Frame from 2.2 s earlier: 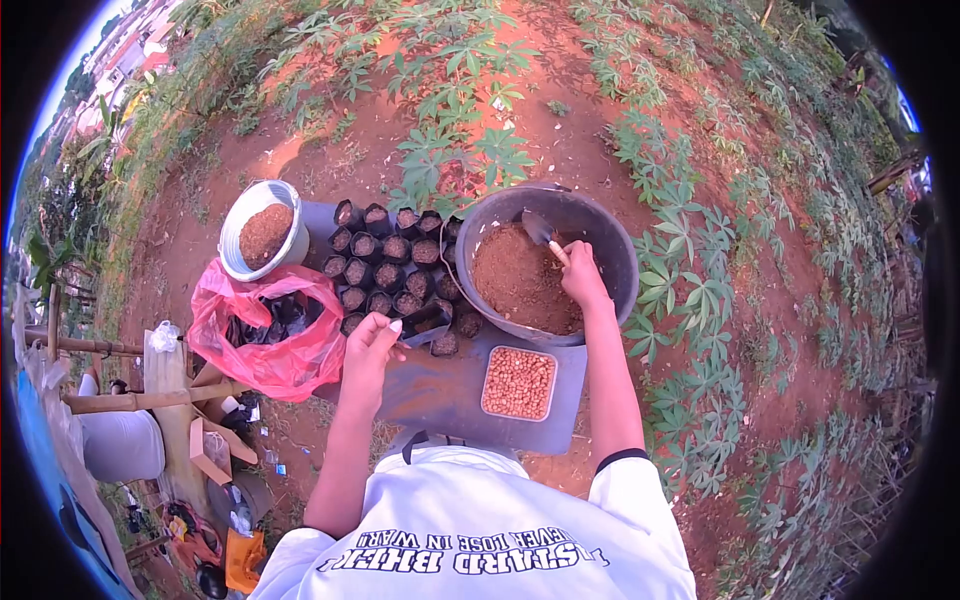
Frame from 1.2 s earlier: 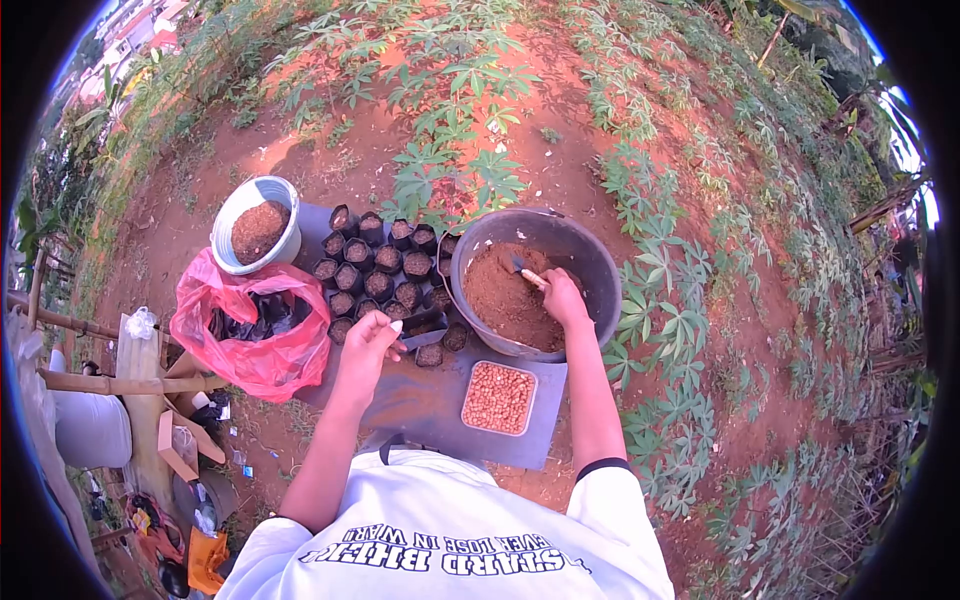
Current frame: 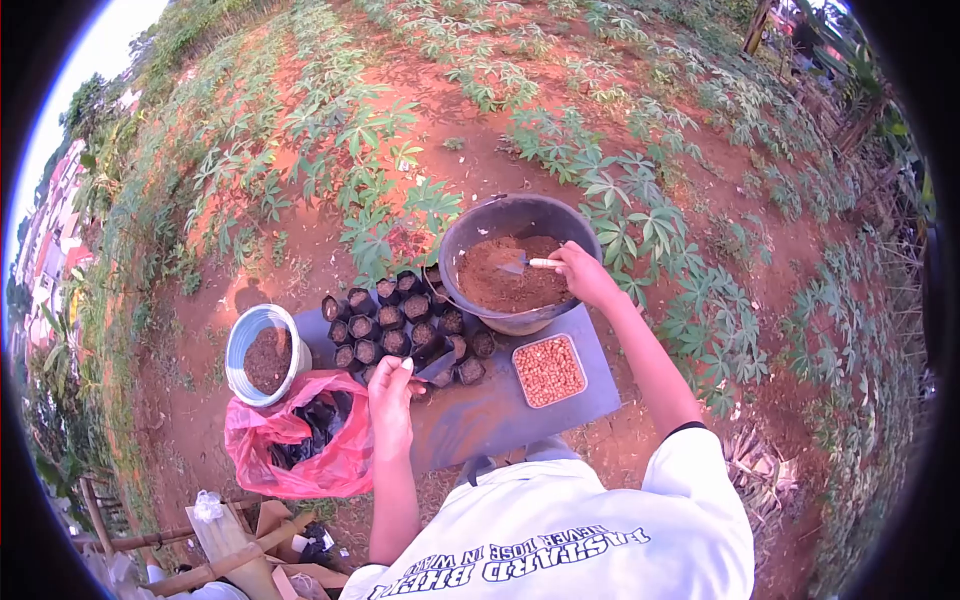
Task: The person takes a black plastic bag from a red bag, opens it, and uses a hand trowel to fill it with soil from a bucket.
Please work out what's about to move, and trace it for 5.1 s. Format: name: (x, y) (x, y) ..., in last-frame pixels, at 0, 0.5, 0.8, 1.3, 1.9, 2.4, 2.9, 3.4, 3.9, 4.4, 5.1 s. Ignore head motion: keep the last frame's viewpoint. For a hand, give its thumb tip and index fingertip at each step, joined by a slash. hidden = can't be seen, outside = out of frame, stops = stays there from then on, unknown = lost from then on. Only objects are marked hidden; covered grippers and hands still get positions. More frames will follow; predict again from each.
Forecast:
hand trowel with wooden handle: (530, 262) (584, 248) (620, 231) (636, 262) (613, 284) (572, 299) (565, 303) (623, 306) (624, 287) (607, 252) (534, 254)
small black plastic planting bag: (437, 361) (513, 313) (541, 286) (563, 293) (560, 297) (535, 312) (492, 315) (511, 295) (545, 292) (526, 290) (504, 286)
left hand: (407, 363)/(410, 368) (488, 315)/(488, 324) (520, 289)/(520, 300) (546, 297)/(546, 306) (545, 303)/(544, 312) (515, 314)/(514, 325) (469, 317)/(468, 327) (487, 295)/(489, 302) (527, 281)/(517, 287) (512, 282)/(502, 284) (488, 279)/(482, 283)
right hand: (562, 268)/(554, 259) (618, 258)/(615, 243) (654, 241)/(653, 227) (666, 262)/(666, 248) (640, 281)/(637, 269) (593, 294)/(592, 283) (611, 298)/(609, 290) (661, 306)/(659, 300) (655, 288)/(651, 283) (629, 255)/(627, 239) (555, 253)/(548, 237)

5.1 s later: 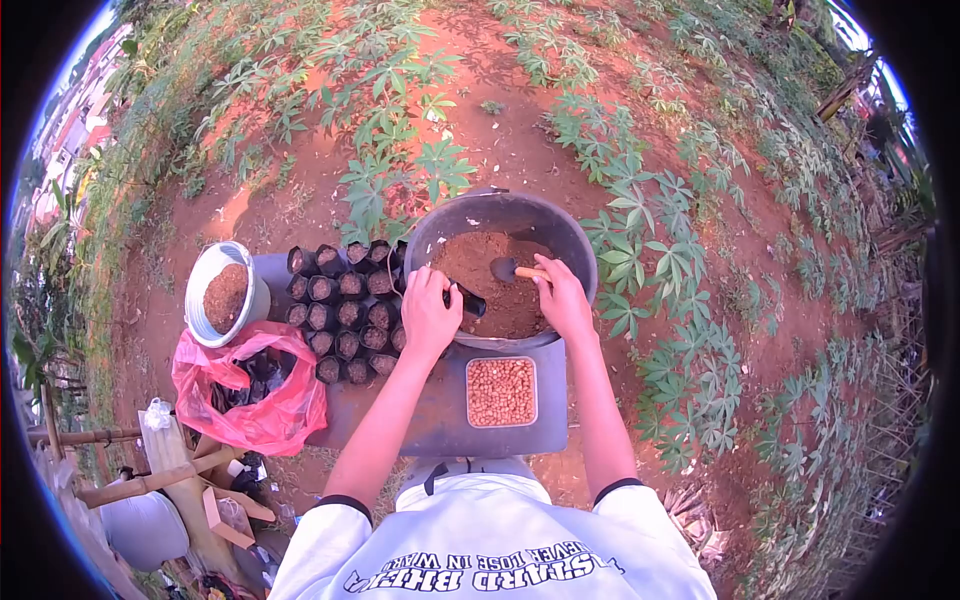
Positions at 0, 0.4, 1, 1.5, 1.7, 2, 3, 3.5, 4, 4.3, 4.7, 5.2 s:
hand trowel with wooden handle: (518, 271) (516, 279) (512, 259) (505, 269) (501, 272) (497, 273) (509, 291) (507, 297) (508, 299) (506, 299) (505, 297) (516, 288)
right hand: (541, 278)/(540, 256) (544, 292)/(540, 272) (544, 274)/(539, 258) (535, 284)/(529, 272) (530, 285)/(527, 275) (527, 282)/(522, 273) (548, 299)/(542, 290) (546, 303)/(539, 295) (546, 305)/(538, 296) (542, 306)/(536, 295) (535, 303)/(534, 290) (544, 281)/(545, 271)

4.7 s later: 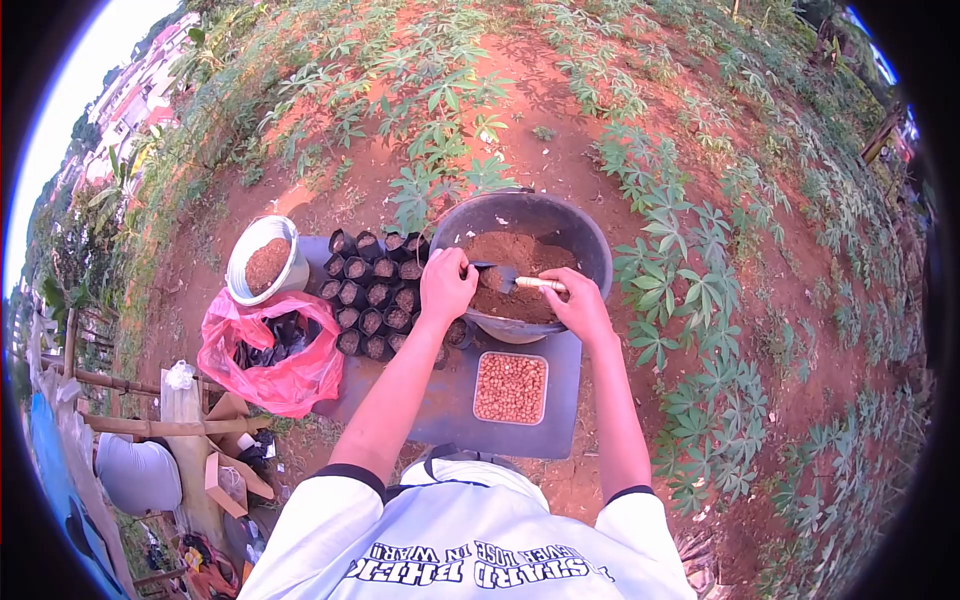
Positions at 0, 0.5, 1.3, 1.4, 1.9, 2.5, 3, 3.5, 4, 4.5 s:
hand trowel with wooden handle: (516, 280) (524, 268) (555, 266) (552, 267) (542, 273) (531, 280) (537, 259) (529, 252) (518, 271) (513, 275)
right hand: (544, 289)/(545, 277) (551, 264)/(554, 255) (577, 259)/(580, 262) (572, 262)/(577, 265) (565, 268)/(569, 267) (556, 287)/(557, 278) (565, 274)/(563, 263) (554, 268)/(547, 260) (546, 278)/(539, 275) (543, 279)/(532, 273)

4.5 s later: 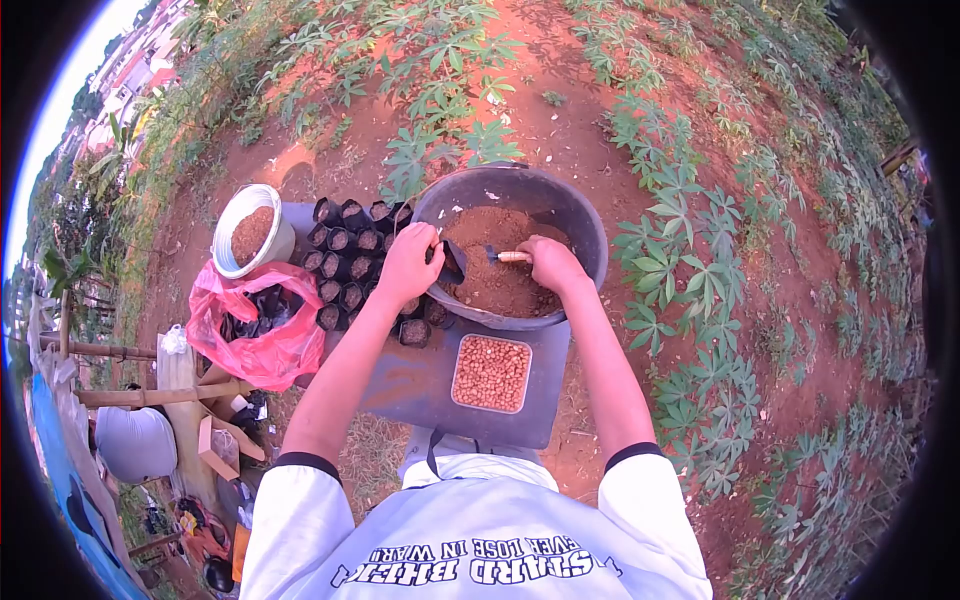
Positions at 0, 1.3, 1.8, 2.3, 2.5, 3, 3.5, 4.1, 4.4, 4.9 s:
hand trowel with wooden handle: (499, 256) (516, 245) (518, 249) (519, 247) (516, 252) (524, 275) (527, 280) (560, 299) (571, 301) (576, 304)
small black plastic planting bag: (451, 262) (444, 261) (443, 262) (451, 263) (451, 264) (455, 265) (474, 272) (496, 277) (507, 278) (530, 291)
left hand: (440, 246)/(428, 246) (435, 243)/(423, 244) (435, 243)/(423, 244) (438, 246)/(426, 246) (441, 249)/(429, 249) (444, 250)/(433, 250) (460, 251)/(445, 251) (481, 257)/(462, 263) (495, 261)/(476, 265) (523, 278)/(504, 282)
right hand: (532, 263)/(521, 255) (548, 254)/(542, 246) (549, 259)/(542, 253) (557, 262)/(548, 254) (557, 270)/(548, 260) (565, 292)/(556, 281) (571, 299)/(560, 284) (611, 317)/(599, 299) (621, 321)/(608, 301) (625, 326)/(614, 306)

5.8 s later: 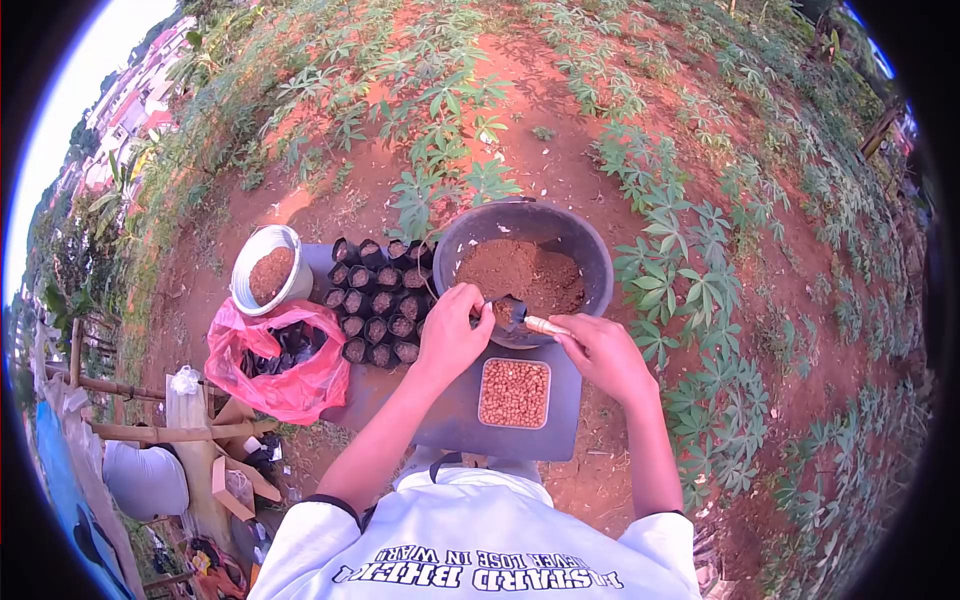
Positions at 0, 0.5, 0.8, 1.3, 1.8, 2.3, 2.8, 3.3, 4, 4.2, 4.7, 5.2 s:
hand trowel with wooden handle: (525, 321) (430, 334) (396, 338) (417, 380) (422, 379) (492, 369) (556, 364) (577, 370) (562, 361) (550, 349) (506, 338) (461, 348)
small black plastic planting bag: (502, 313) (416, 333) (376, 331) (353, 352) (380, 367) (454, 370) (521, 374) (544, 378) (524, 370) (504, 365) (455, 350) (428, 364)
left hand: (487, 310)/(474, 312) (403, 323)/(391, 325) (360, 322)/(350, 326) (339, 339)/(329, 340) (361, 358)/(349, 360) (433, 364)/(420, 366) (501, 374)/(488, 377) (531, 376)/(512, 384) (508, 381)/(486, 375) (488, 390)/(472, 356) (437, 351)/(454, 327) (433, 324)/(468, 329)
right hand: (562, 337)/(558, 321) (459, 342)/(470, 330) (428, 349)/(437, 341) (429, 360)/(436, 365) (402, 385)/(421, 375) (477, 376)/(487, 372) (549, 367)/(555, 363) (567, 371)/(576, 369) (550, 362)/(559, 360) (535, 349)/(545, 349) (487, 335)/(498, 335) (449, 350)/(458, 344)

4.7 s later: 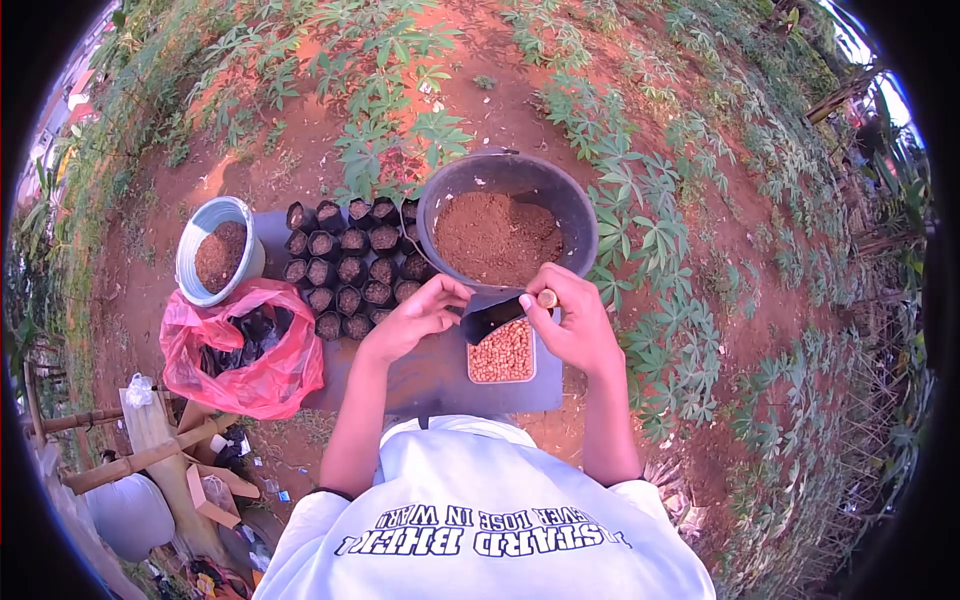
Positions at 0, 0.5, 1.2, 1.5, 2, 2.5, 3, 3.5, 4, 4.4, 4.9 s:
hand trowel with wooden handle: (546, 301) (499, 317) (555, 300) (573, 296) (575, 296) (590, 273) (519, 235) (519, 232) (512, 237) stops
small black plastic planting bag: (492, 319) (457, 337) (522, 333) (540, 329) (536, 328) (473, 325) (427, 314) (416, 292) (395, 288) (374, 299) (344, 291)
left hand: (454, 320)/(466, 291) (458, 293)/(483, 292) (491, 318)/(505, 304) (542, 379)/(541, 309) (545, 364)/(533, 304) (505, 357)/(486, 302) (460, 337)/(438, 295) (440, 316)/(415, 269) (418, 316)/(403, 268) (397, 324)/(382, 275) (369, 316)/(355, 270)
right hand: (526, 300)/(537, 299) (486, 320)/(495, 313) (543, 305)/(550, 300) (561, 298)/(568, 296) (568, 302)/(570, 297) (593, 263)/(591, 247) (540, 242)/(542, 221) (543, 232)/(549, 229) (544, 233)/(548, 236) (531, 250)/(541, 244) (534, 248)/(542, 241)

